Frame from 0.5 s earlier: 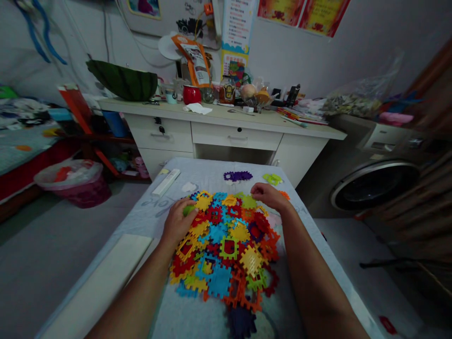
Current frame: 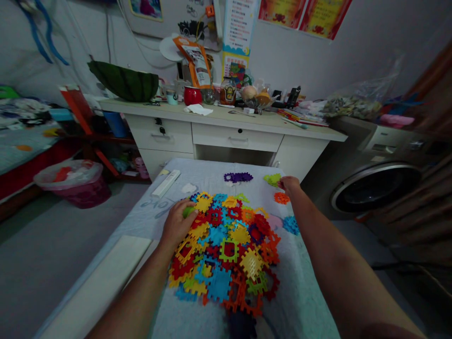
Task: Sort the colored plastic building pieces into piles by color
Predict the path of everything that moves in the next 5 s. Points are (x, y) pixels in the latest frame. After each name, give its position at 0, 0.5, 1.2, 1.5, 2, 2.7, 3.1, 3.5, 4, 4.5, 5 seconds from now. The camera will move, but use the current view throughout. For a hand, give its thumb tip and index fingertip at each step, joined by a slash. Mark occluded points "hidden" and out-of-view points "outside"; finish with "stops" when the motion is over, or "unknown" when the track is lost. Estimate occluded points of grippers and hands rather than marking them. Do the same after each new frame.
lime green building piece: (242, 199) (242, 199) (256, 187) (277, 181) (277, 181) (277, 181) (277, 181) hidden hidden hidden hidden
red square building piece: (261, 223) (261, 223) (261, 223) (261, 223) (261, 223) (262, 221) (270, 224) (298, 223) (307, 261) stops

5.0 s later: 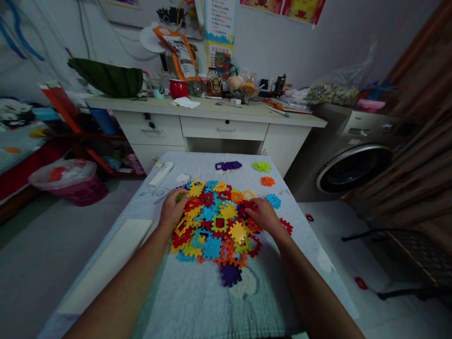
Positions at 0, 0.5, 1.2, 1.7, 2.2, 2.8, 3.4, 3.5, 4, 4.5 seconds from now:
red frame building piece: (245, 208) (278, 213) (284, 223) (283, 221) (285, 222) stops
orange building piece: (258, 212) (258, 212) (258, 212) (258, 212) (259, 210) (265, 180) stops
right hand: (247, 209)/(247, 207) (285, 203)/(282, 207) (278, 231)/(278, 215) (276, 222)/(275, 211) (263, 214)/(255, 213) (265, 181)/(266, 180) (254, 195)/(252, 193) (252, 198)/(249, 194) (247, 200)/(248, 191) (248, 197)/(248, 190)

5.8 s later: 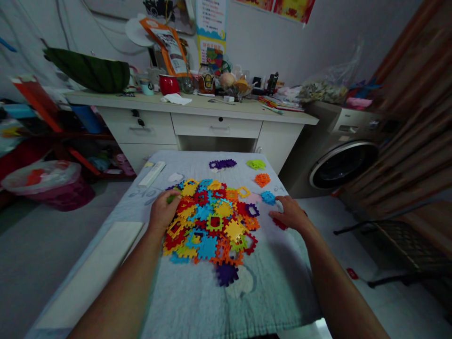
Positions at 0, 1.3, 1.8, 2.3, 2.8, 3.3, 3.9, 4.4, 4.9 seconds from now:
right hand: (271, 212)/(274, 200) (250, 170)/(252, 170) (256, 186)/(262, 174) (257, 181)/(260, 174) (263, 182)/(268, 176) (266, 200)/(269, 188) (279, 228)/(277, 214) (271, 205)/(274, 192) (260, 198)/(261, 185)

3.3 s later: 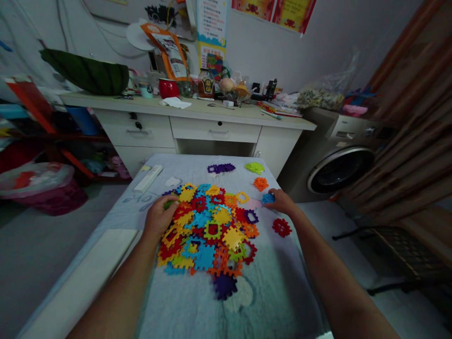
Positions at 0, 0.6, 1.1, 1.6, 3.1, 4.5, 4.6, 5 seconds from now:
yellow frame building piece: (242, 198) (242, 198) (242, 198) (242, 198) (292, 253) stops
left hand: (176, 203)/(177, 200) (176, 203)/(177, 200) (176, 203)/(177, 200) (182, 203)/(180, 200) (229, 278)/(232, 252) (220, 255)/(221, 238) stops
right hand: (265, 206)/(268, 194) (278, 236)/(276, 220) (270, 212)/(273, 198) (259, 204)/(260, 190) (290, 240)/(291, 237) (259, 194)/(267, 182) (256, 190)/(265, 178) (256, 186)/(261, 179)

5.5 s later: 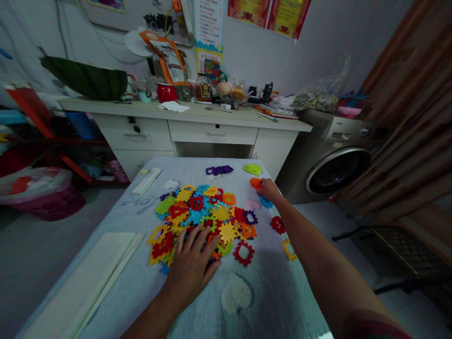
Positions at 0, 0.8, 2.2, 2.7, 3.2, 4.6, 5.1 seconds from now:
yellow frame building piece: (289, 250) (289, 250) (287, 241) (283, 239) hidden hidden hidden
yellow solid square building piece: (227, 233) (227, 233) (227, 233) (229, 238) (280, 230) (293, 244) (293, 244)
left hand: (217, 256)/(219, 239) (218, 261)/(219, 238) (210, 256)/(214, 239) (206, 256)/(206, 236) (169, 229)/(170, 221) (170, 228)/(168, 222) (173, 230)/(169, 220)
right hand: (258, 192)/(260, 184) (264, 207)/(265, 193) (283, 246)/(281, 232) (231, 246)/(224, 226) (274, 233)/(275, 218) (265, 202)/(269, 192) (271, 211)/(276, 197)

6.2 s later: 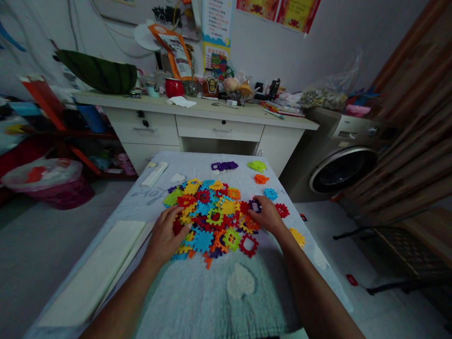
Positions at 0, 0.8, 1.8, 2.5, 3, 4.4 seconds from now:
purple frame building piece: (256, 206) (233, 169) stops
yellow window building piece: (218, 186) (218, 186) (224, 184) (292, 228) (287, 232) (292, 235)
yellow building piece: hidden hidden hidden (230, 207) (230, 207) (292, 220)
right hand: (250, 210)/(252, 200) (230, 169)/(234, 170) (232, 182)/(230, 186) (297, 222)/(295, 221) (282, 224)/(279, 216) (299, 220)/(296, 217)

